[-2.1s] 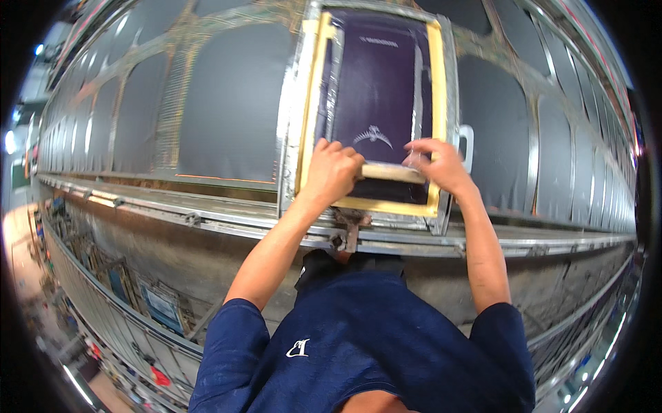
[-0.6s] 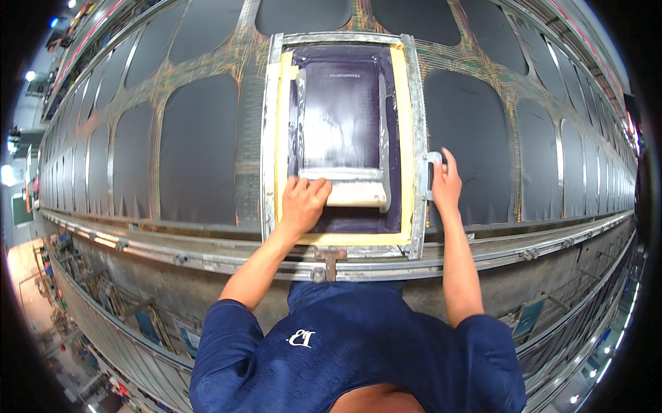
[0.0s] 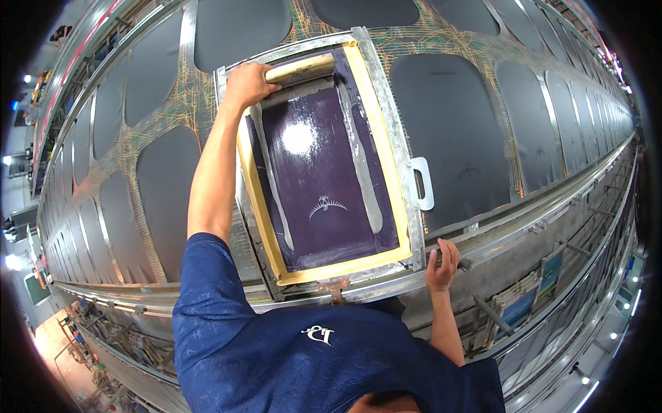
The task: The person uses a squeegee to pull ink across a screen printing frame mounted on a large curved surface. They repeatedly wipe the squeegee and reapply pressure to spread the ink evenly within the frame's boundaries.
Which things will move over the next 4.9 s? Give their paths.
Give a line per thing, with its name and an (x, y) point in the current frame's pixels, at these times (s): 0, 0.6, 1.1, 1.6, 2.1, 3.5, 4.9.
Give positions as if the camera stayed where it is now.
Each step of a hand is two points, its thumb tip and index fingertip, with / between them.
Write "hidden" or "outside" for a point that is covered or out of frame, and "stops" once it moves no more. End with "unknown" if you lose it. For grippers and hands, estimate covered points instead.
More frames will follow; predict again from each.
wooden-handled squeegee: (293, 72) (343, 250) (334, 263) (324, 258) (331, 262) (305, 269) (281, 216)
left hand: (279, 88)/(272, 76) (317, 254)/(322, 247) (331, 270)/(330, 264) (323, 269)/(327, 265) (324, 273)/(325, 265) (292, 279)/(296, 257) (283, 239)/(269, 234)
right hand: (434, 250)/(440, 240) (436, 234)/(442, 223) (457, 247)/(471, 249) (460, 250)/(462, 242) (450, 261)/(456, 255) (494, 260)/(492, 245) (481, 222)/(480, 217)

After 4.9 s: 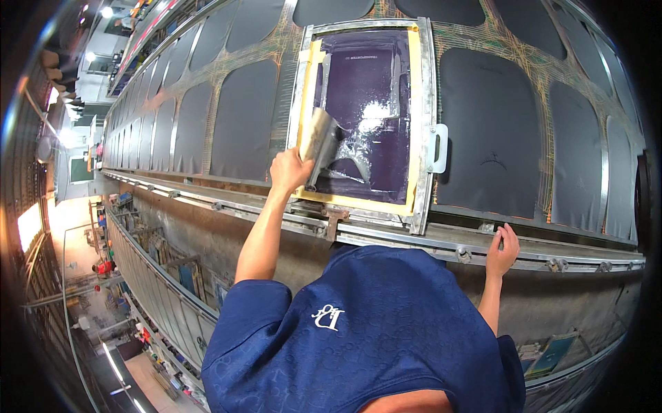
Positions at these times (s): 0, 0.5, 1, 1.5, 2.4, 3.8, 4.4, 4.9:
wooden-handled squeegee: (317, 142) (343, 142) (311, 67) (353, 85) (362, 102) (363, 113) (358, 171) (247, 160)
metal screen printing frame with purple mesh and yellow tape: (362, 117) (362, 117) (362, 117) (362, 117) (362, 117) (362, 117) (370, 114) (256, 116)
left hand: (311, 160)/(302, 154) (342, 160)/(333, 158) (312, 86)/(304, 84) (339, 88)/(337, 81) (345, 109)/(342, 103) (344, 120)/(341, 115) (337, 172)/(340, 168) (236, 167)/(237, 158)
right hand: (498, 232)/(500, 228) (501, 231)/(502, 227) (505, 240)/(506, 236) (411, 81)/(415, 63) (385, 111)/(387, 103) (384, 122)/(387, 114) (452, 117)/(457, 121) (319, 108)/(327, 110)

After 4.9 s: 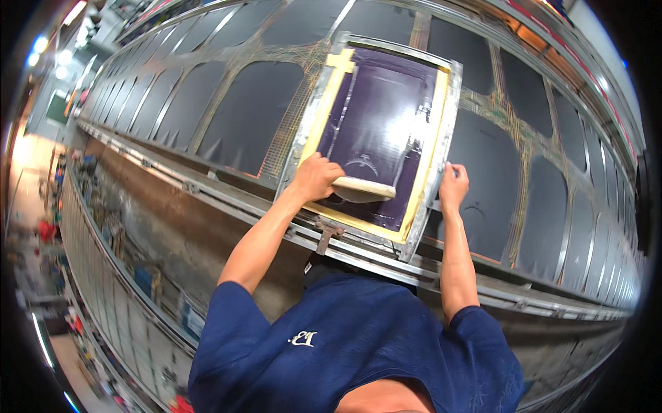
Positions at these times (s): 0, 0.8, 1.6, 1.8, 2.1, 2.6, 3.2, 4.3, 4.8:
wooden-handled squeegee: (357, 187) (371, 112) (376, 110) (356, 174) (363, 153) (389, 65) (358, 170) (241, 159) (244, 142)
metal screen printing frame with purple mesh and yellow tape: (374, 139) (364, 139) (364, 139) (364, 139) (364, 139) (364, 139) (364, 139) (266, 113) (267, 116)
left hand: (333, 188)/(343, 179) (347, 112)/(358, 104) (358, 113)/(361, 104) (332, 166)/(339, 161) (340, 150)/(343, 143) (374, 72)/(375, 62) (338, 167)/(340, 162) (223, 163)/(229, 154) (229, 140)/(236, 134)
right hand: (451, 164)/(452, 168) (433, 158)/(440, 156) (390, 123)/(397, 117) (374, 182)/(379, 175) (380, 164)/(388, 158) (400, 80)/(405, 75) (373, 181)/(382, 175) (329, 124)/(333, 129) (322, 131)/(329, 136)

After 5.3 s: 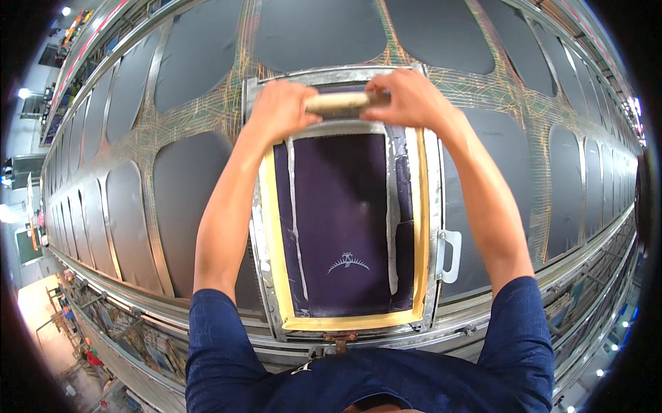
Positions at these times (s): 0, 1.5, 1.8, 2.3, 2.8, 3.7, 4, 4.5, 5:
wooden-handled squeegee: (340, 103) (359, 292) (364, 292) (272, 287) (219, 311) (194, 126) (207, 226) (196, 193) (193, 134)
metal screen printing frame with purple mesh and yellow tape: (345, 206) (345, 206) (349, 205) (262, 208) (209, 220) stops
left hand: (317, 122)/(308, 109) (331, 293)/(336, 289) (332, 297)/(338, 290) (247, 294)/(251, 283) (203, 309)/(205, 304) (183, 146)/(181, 131) (191, 232)/(191, 227) (183, 204)/(181, 197) (183, 152)/(179, 139)
right hand: (370, 119)/(376, 93) (382, 289)/(385, 278) (454, 206)/(460, 203) (368, 209)/(372, 211) (294, 216)/(303, 213) (207, 136)/(217, 122) (224, 231)/(227, 223) (214, 201)/(218, 192) (209, 143)/(217, 130)

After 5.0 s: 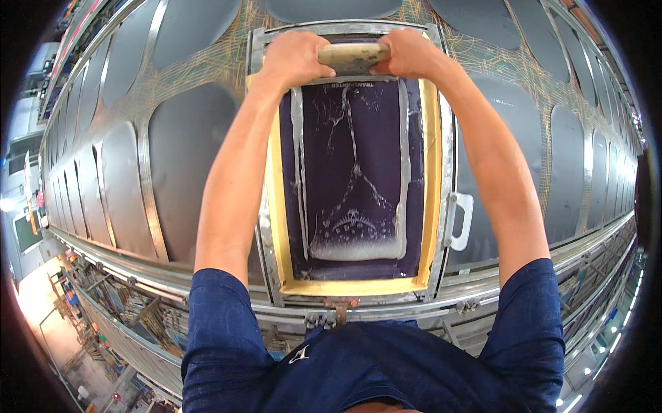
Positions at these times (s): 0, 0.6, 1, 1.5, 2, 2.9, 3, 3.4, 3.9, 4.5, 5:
wooden-handled squeegee: (352, 56) (367, 249) (365, 255) (213, 257) (204, 217) (200, 147) (207, 194) (200, 192) (197, 70) (216, 246) (215, 258)
metal screen printing frame with purple mesh and yellow tape: (352, 165) (352, 165) (357, 166) (204, 175) (220, 166) (210, 172) stops
left hand: (331, 75)/(323, 58) (334, 253)/(338, 248) (328, 261)/(335, 252) (196, 261)/(197, 257) (183, 217)/(190, 209) (185, 161)/(182, 154) (190, 203)/(189, 195) (183, 197)/(181, 189) (182, 88)/(181, 76) (200, 245)/(198, 242) (196, 257)/(197, 251)
right hand: (376, 72)/(383, 60) (446, 190)/(455, 178) (476, 162)/(479, 166) (291, 167)/(302, 170) (295, 177)/(305, 179) (220, 155)/(227, 144) (228, 201)/(231, 192) (220, 196)/(224, 188) (215, 77)/(222, 65) (229, 253)/(233, 242) (309, 166)/(322, 165)

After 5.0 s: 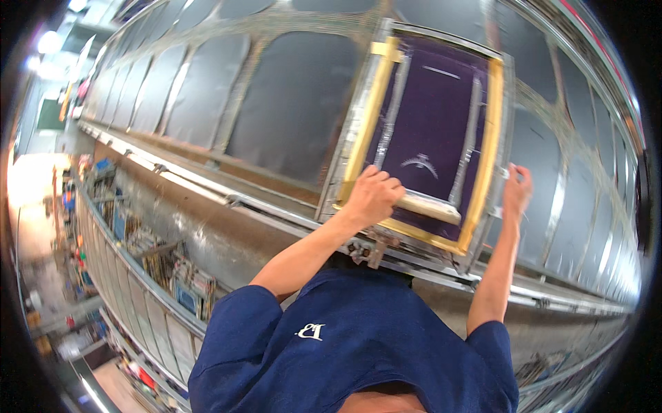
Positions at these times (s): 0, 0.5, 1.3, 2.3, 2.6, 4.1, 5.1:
wooden-handled squeegee: (422, 206) (285, 156) (308, 67) (284, 149) (291, 126) (296, 145) (185, 136)
metal screen printing frame with purple mesh and yellow tape: (427, 137) (309, 94) (302, 97) (302, 97) (302, 97) (302, 97) (196, 88)
left hand: (387, 200)/(398, 193) (258, 158)/(266, 150) (285, 65)/(292, 63) (266, 142)/(266, 140) (271, 123)/(273, 118) (281, 146)/(280, 145) (174, 139)/(175, 136)
right hand: (511, 166)/(512, 170) (392, 112)/(397, 115) (368, 96)/(378, 95) (301, 157)/(307, 150) (305, 135)/(315, 131) (399, 102)/(417, 101) (266, 78)/(275, 82)

